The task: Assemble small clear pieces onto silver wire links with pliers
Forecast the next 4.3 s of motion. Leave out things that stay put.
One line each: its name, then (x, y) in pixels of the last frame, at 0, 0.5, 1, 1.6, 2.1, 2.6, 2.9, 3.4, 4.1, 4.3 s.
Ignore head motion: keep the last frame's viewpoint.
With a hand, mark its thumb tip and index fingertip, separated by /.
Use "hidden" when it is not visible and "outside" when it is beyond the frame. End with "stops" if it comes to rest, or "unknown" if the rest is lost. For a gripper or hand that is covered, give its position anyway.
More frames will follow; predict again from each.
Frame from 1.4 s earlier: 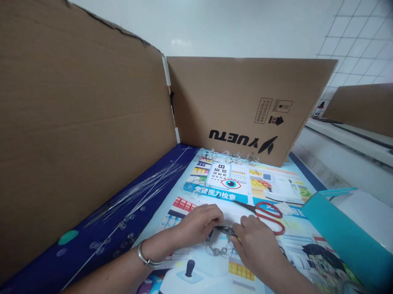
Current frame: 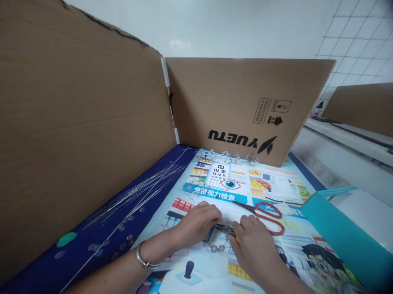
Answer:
left hand: (212, 218)/(218, 224) (213, 218)/(218, 223) (215, 213)/(220, 215) (211, 225)/(214, 219) (212, 223)/(212, 221) (211, 226)/(213, 219) stops

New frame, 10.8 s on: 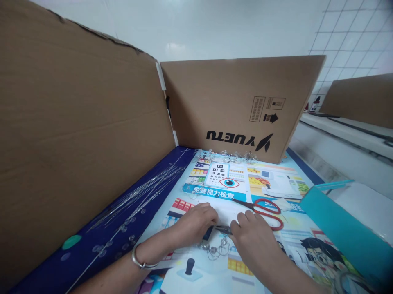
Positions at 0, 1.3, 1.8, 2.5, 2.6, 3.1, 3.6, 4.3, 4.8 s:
left hand: (211, 221)/(215, 226) (206, 225)/(214, 233) (207, 226)/(213, 235) (208, 226)/(214, 234) (208, 227)/(214, 233) (210, 231)/(210, 236) (215, 235)/(212, 239) stops

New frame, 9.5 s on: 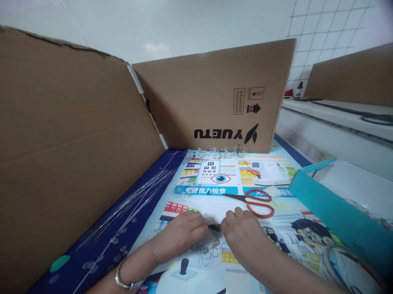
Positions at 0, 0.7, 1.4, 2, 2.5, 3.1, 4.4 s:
yellow-handled needle-nose pliers: (219, 228) (219, 227) (219, 228) (219, 227) (219, 228) (223, 219) (214, 261)
silver wire link chain with clear beads: (208, 249) (208, 248) (208, 249) (209, 248) (209, 249) (208, 244) (200, 245)
left hand: (205, 231)/(206, 234) (204, 232)/(205, 234) (206, 233)/(207, 234) (205, 234)/(207, 236) (205, 235)/(205, 236) (199, 224)/(202, 230) (196, 226)/(203, 228)
right hand: (234, 230)/(230, 230) (231, 226)/(229, 227) (232, 227)/(229, 229) (233, 228)/(230, 231) (234, 229)/(230, 230) (228, 220)/(231, 221) (222, 258)/(212, 250)

